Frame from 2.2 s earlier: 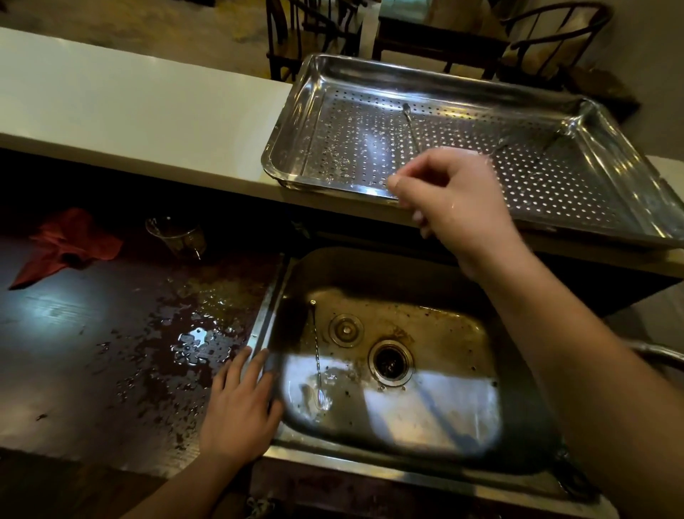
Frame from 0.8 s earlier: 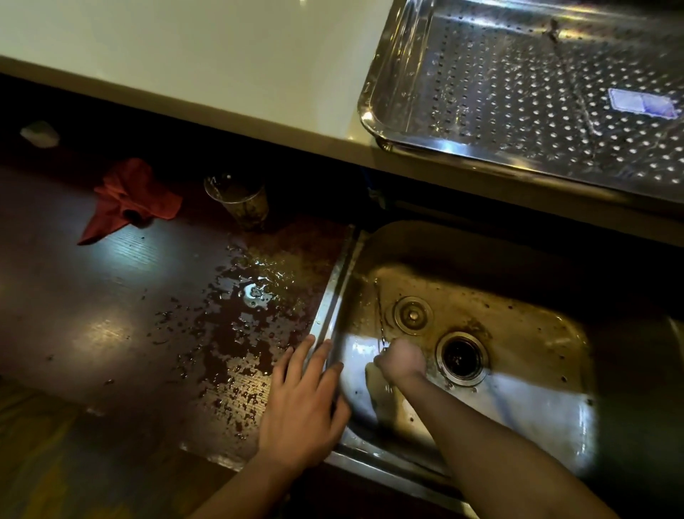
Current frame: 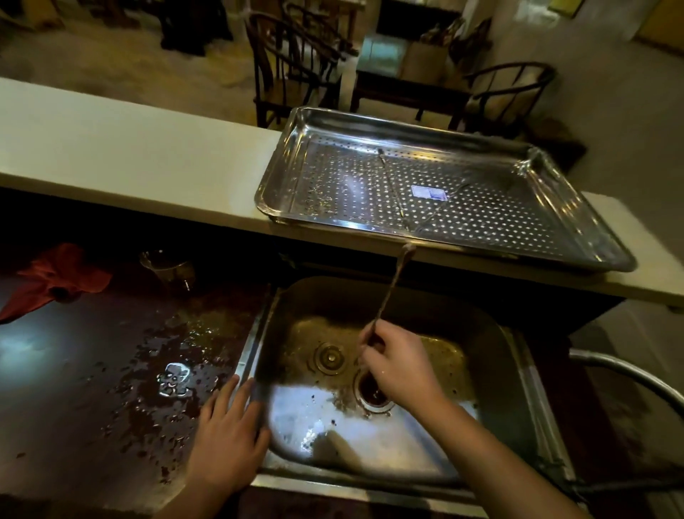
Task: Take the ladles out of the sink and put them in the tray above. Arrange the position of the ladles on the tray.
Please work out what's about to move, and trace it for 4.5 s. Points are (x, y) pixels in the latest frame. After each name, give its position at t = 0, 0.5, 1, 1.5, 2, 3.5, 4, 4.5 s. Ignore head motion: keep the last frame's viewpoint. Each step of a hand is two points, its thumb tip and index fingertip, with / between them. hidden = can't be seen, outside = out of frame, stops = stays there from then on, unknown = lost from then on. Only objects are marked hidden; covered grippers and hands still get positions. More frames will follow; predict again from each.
long twisted metal bar spoon: (387, 297) (452, 179) (421, 186) (439, 201) (449, 197) hidden (450, 208) (448, 209)
long twisted metal bar spoon: (393, 189) (393, 189) (393, 189) (393, 189) (393, 189) (382, 194) stops
long twisted metal bar spoon: (446, 211) (446, 211) (446, 211) (446, 211) (446, 211) (446, 211) (446, 211) (405, 199)
left hand: (263, 430)/(259, 406) (261, 433)/(256, 406) (260, 439)/(259, 414) (263, 391)/(278, 363) (327, 187)/(332, 161) (378, 180)/(383, 183) (375, 185)/(380, 188) (377, 191)/(379, 194)
right hand: (362, 344)/(357, 343) (421, 236)/(416, 215) (419, 206)/(421, 210) (448, 205)/(453, 207) (468, 206)/(472, 211) (450, 203)/(452, 211) (455, 206)/(452, 207) (427, 184)/(436, 191)

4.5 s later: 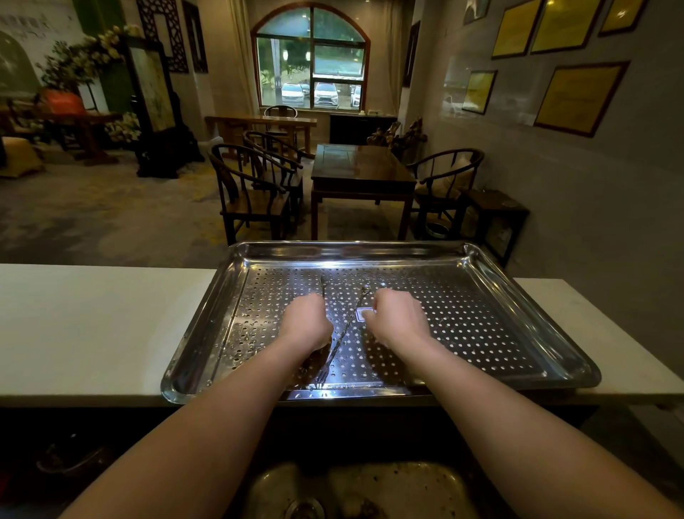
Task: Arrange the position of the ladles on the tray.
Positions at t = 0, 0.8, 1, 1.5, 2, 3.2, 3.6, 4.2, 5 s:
long twisted metal bar spoon: (345, 332) (357, 327) (356, 329) (362, 330) (362, 330) (357, 333) stops
left hand: (318, 323)/(320, 326) (317, 327)/(323, 321) (316, 329)/(321, 327) (315, 330)/(318, 333) (322, 327)/(324, 329) (327, 338)/(330, 333) stops
right hand: (367, 309)/(377, 316) (367, 323)/(366, 324) (372, 321)/(370, 323) (392, 318)/(398, 323) (404, 323)/(399, 330) (367, 339)/(364, 339) (403, 322)/(411, 329) (400, 327)/(407, 337) (358, 336)/(365, 338)

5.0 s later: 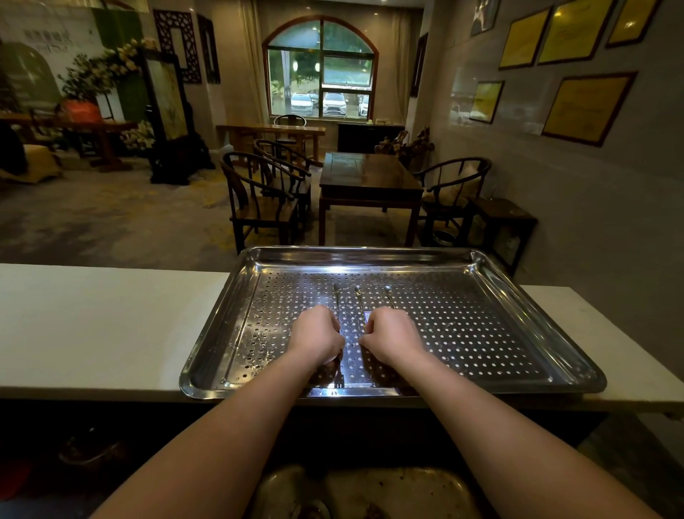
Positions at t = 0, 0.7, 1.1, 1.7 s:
left hand: (339, 339)/(340, 332) (339, 339)/(338, 338) (336, 341)/(337, 338) (339, 323)/(334, 310)
right hand: (366, 339)/(373, 341) (405, 330)/(412, 336) (410, 331)/(409, 339) (411, 328)/(412, 333)

